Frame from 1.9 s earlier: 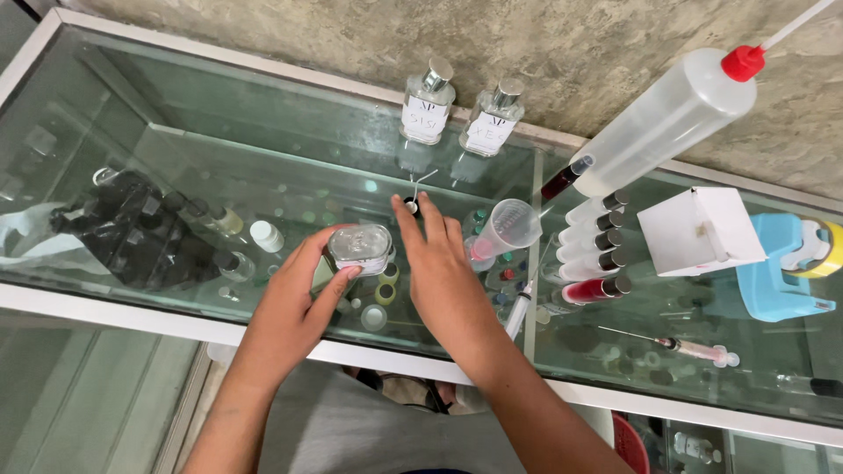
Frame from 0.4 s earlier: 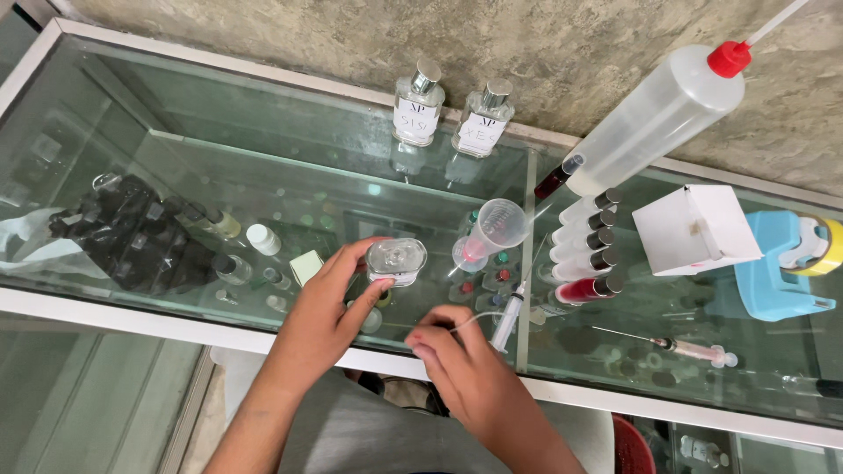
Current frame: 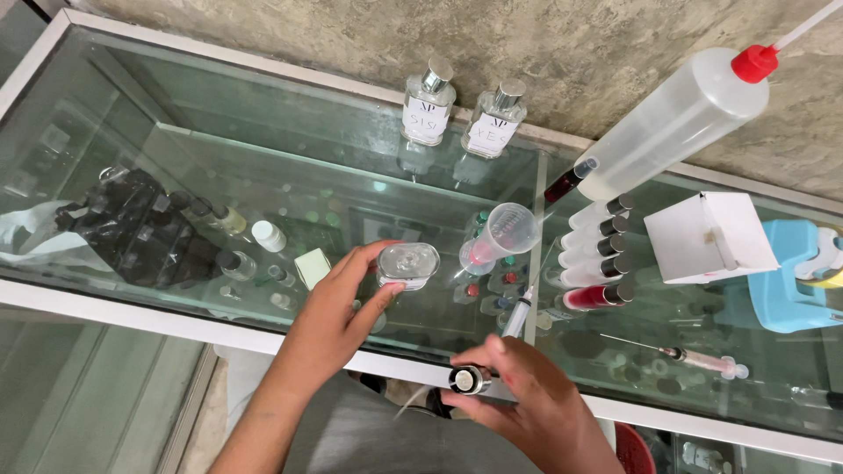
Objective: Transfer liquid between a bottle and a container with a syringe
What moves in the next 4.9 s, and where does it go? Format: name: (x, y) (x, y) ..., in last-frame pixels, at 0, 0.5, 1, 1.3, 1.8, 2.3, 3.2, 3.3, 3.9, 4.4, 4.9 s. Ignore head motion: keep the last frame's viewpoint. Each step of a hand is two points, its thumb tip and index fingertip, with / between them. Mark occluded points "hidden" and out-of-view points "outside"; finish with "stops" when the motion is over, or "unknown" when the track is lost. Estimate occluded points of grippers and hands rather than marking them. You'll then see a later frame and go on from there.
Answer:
labeled glass perfume bottle: (407, 266) (421, 275) (421, 275) (421, 275) (418, 275) (408, 278) (412, 285) stops
silver spray cap with dip tube: (469, 381) (545, 316) (554, 283) (524, 275) (464, 266) (425, 264) (434, 276) stops
left hand: (397, 285)/(403, 250) (410, 294)/(421, 255) (409, 294)/(420, 255) (410, 294)/(421, 255) (407, 293)/(419, 255) (410, 294)/(420, 259) (413, 304)/(422, 268) (413, 305)/(424, 264) (410, 307)/(419, 265) (411, 305)/(424, 265) (414, 307)/(428, 268)
right hand: (448, 404)/(492, 334) (515, 332)/(544, 305) (536, 284)/(551, 275) (520, 283)/(512, 274) (477, 280)/(464, 256) (430, 286)/(424, 261) (430, 301)/(425, 287) (434, 300)/(424, 293) (437, 299)/(425, 291) (419, 297)/(424, 291) (424, 296)/(425, 296)

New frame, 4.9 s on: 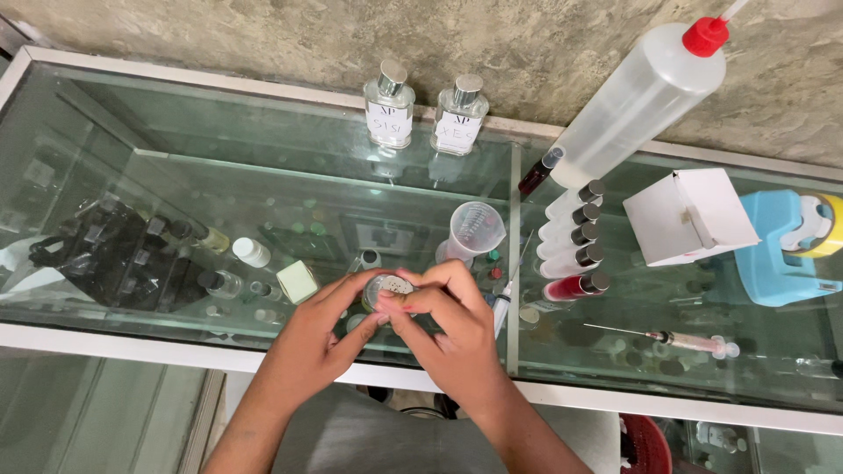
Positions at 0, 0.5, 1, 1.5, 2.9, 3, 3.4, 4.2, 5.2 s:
labeled glass perfume bottle: (379, 295) (377, 295) (376, 293) (373, 295) (383, 295) (389, 287) (353, 221) (329, 121) (330, 108)
silver spray cap with dip tube: (395, 286) (390, 286) (394, 284) (390, 286) (395, 286) (389, 276) (346, 198) (320, 86) (320, 70)
left hand: (384, 315)/(396, 275) (383, 316)/(393, 275) (384, 315)/(394, 277) (384, 316)/(392, 276) (377, 316)/(388, 273) (380, 309)/(384, 267) (346, 238)/(341, 197) (321, 133)/(322, 95) (311, 187)/(318, 172)
right hand: (386, 305)/(389, 305) (400, 309)/(387, 308) (380, 311)/(383, 301) (388, 306)/(381, 294) (377, 313)/(390, 285) (399, 323)/(412, 301) (496, 295)/(492, 291) (491, 296)/(486, 290) (490, 294)/(484, 289)

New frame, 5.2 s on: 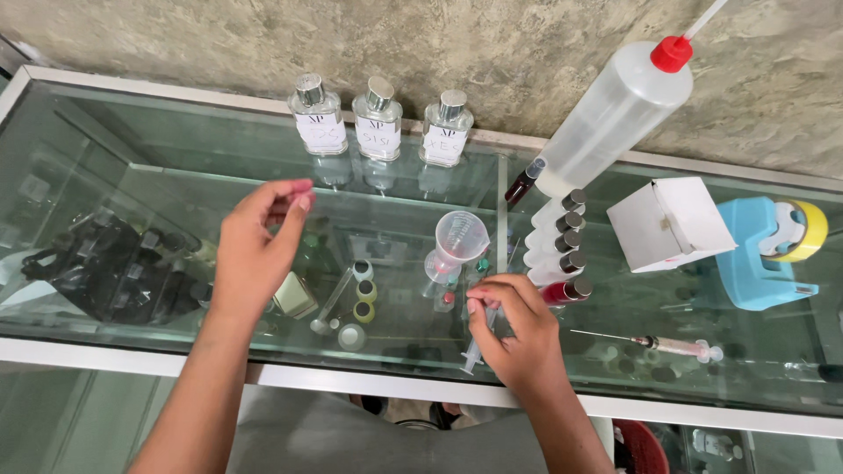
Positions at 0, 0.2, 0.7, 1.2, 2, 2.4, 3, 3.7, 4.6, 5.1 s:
glass perfume bottle labeled SISI: (378, 129) (378, 129) (378, 129) (378, 129) (378, 129) (378, 129) (378, 129) (384, 135) (380, 227) (413, 300)
silver spray cap with dip tube: (379, 92) (379, 92) (379, 92) (379, 92) (379, 92) (379, 92) (379, 92) (382, 97) (373, 205) (412, 288)
clear plastic measuring cup: (457, 244) (457, 244) (457, 244) (457, 244) (457, 244) (466, 226) (478, 219) stops
left hand: (300, 200)/(307, 185) (292, 256)/(305, 251) (404, 345)/(371, 368) (699, 399)/(652, 460) (419, 261)/(429, 209) (457, 264)/(438, 249) (396, 204)/(397, 188) (373, 138)/(386, 86) (364, 233)/(383, 192) (396, 311)/(425, 263)
right hand: (476, 302)/(469, 297) (476, 301)/(471, 296) (475, 299)/(471, 294) (474, 296)/(470, 290) (472, 301)/(466, 296) (471, 301)/(465, 297) (506, 346)/(482, 337) (499, 352)/(467, 357) (511, 348)/(465, 341) (410, 321)/(425, 278)

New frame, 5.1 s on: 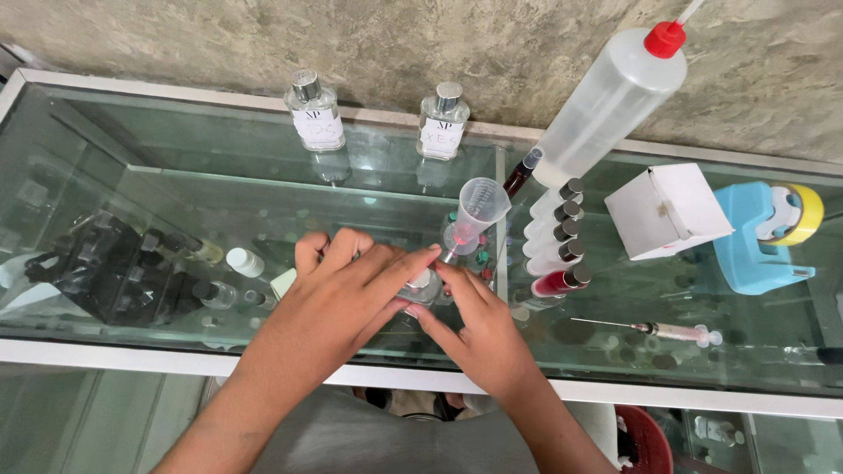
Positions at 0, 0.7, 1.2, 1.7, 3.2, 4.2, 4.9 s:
silver spray cap with dip tube: (418, 276) (408, 254) (421, 272) (423, 271) (343, 263) (353, 275) (333, 254)
left hand: (403, 299)/(430, 251) (422, 270)/(424, 237) (431, 291)/(430, 250) (434, 290)/(435, 276) (343, 271)/(340, 240) (352, 293)/(353, 267) (333, 273)/(332, 251)
right hand: (416, 310)/(430, 268) (418, 307)/(429, 270) (425, 305)/(430, 265) (427, 305)/(432, 271) (417, 307)/(423, 265) (417, 308)/(423, 266) (501, 313)/(460, 291)

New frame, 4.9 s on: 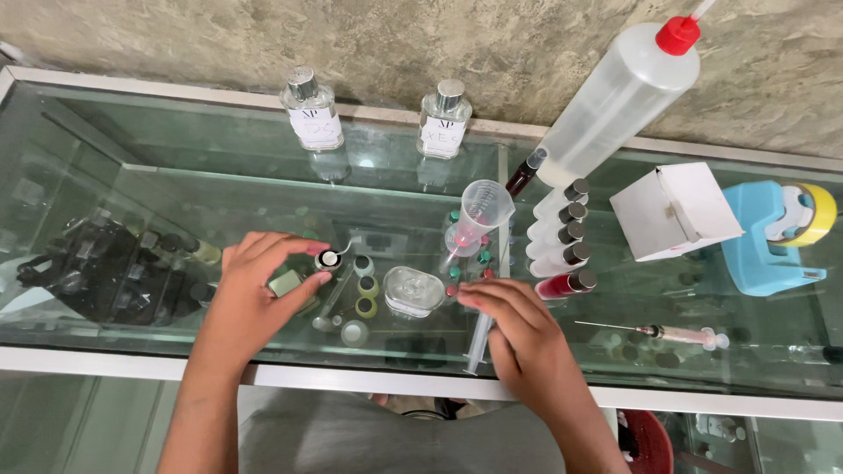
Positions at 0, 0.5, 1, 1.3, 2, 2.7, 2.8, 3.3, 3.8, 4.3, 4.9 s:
glass perfume bottle labeled SISI: (414, 292) (414, 292) (414, 292) (414, 290) (380, 302) stops
clear syringe with needle: (479, 340) (479, 340) (630, 317) (542, 170) (469, 148) (460, 159) (440, 179) (413, 199) stops
left hand: (330, 279)/(328, 257) (343, 277)/(341, 247) (373, 317)/(370, 261) (408, 309)/(414, 255) (374, 311)/(385, 267) (380, 313)/(386, 267) (381, 314)/(388, 268) (384, 313)/(392, 270) stops
right hand: (502, 320)/(460, 298) (492, 355)/(460, 358) (629, 322)/(639, 292) (611, 145)/(558, 106) (504, 107)/(485, 116) (487, 119)/(467, 128) (460, 141)/(436, 145) (415, 169)/(395, 176) (413, 165)/(404, 179) (416, 159)/(392, 161) (418, 158)/(391, 156)

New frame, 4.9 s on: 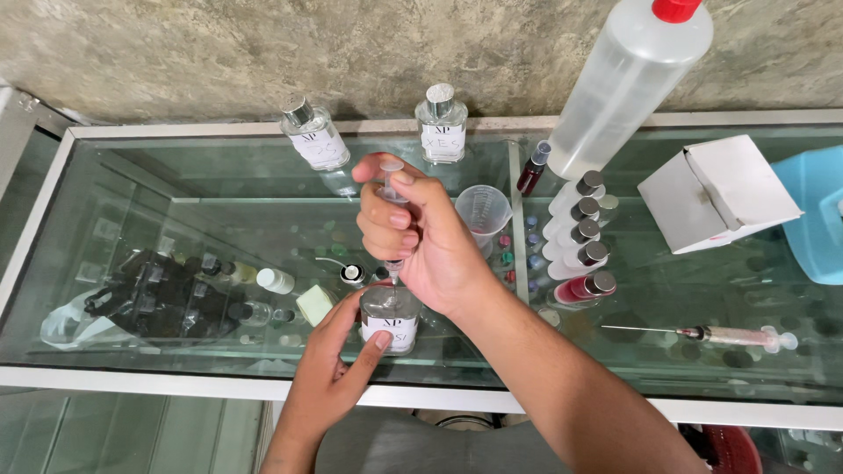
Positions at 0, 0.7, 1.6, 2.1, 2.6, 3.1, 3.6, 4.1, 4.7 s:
right hand: (389, 178)/(360, 179) (395, 175)/(363, 173) (395, 175)/(360, 173) (387, 182)/(354, 177) (391, 179)/(358, 175) (396, 176)/(363, 173) (393, 175)/(361, 175) (406, 180)/(401, 194) (400, 179)/(395, 194)

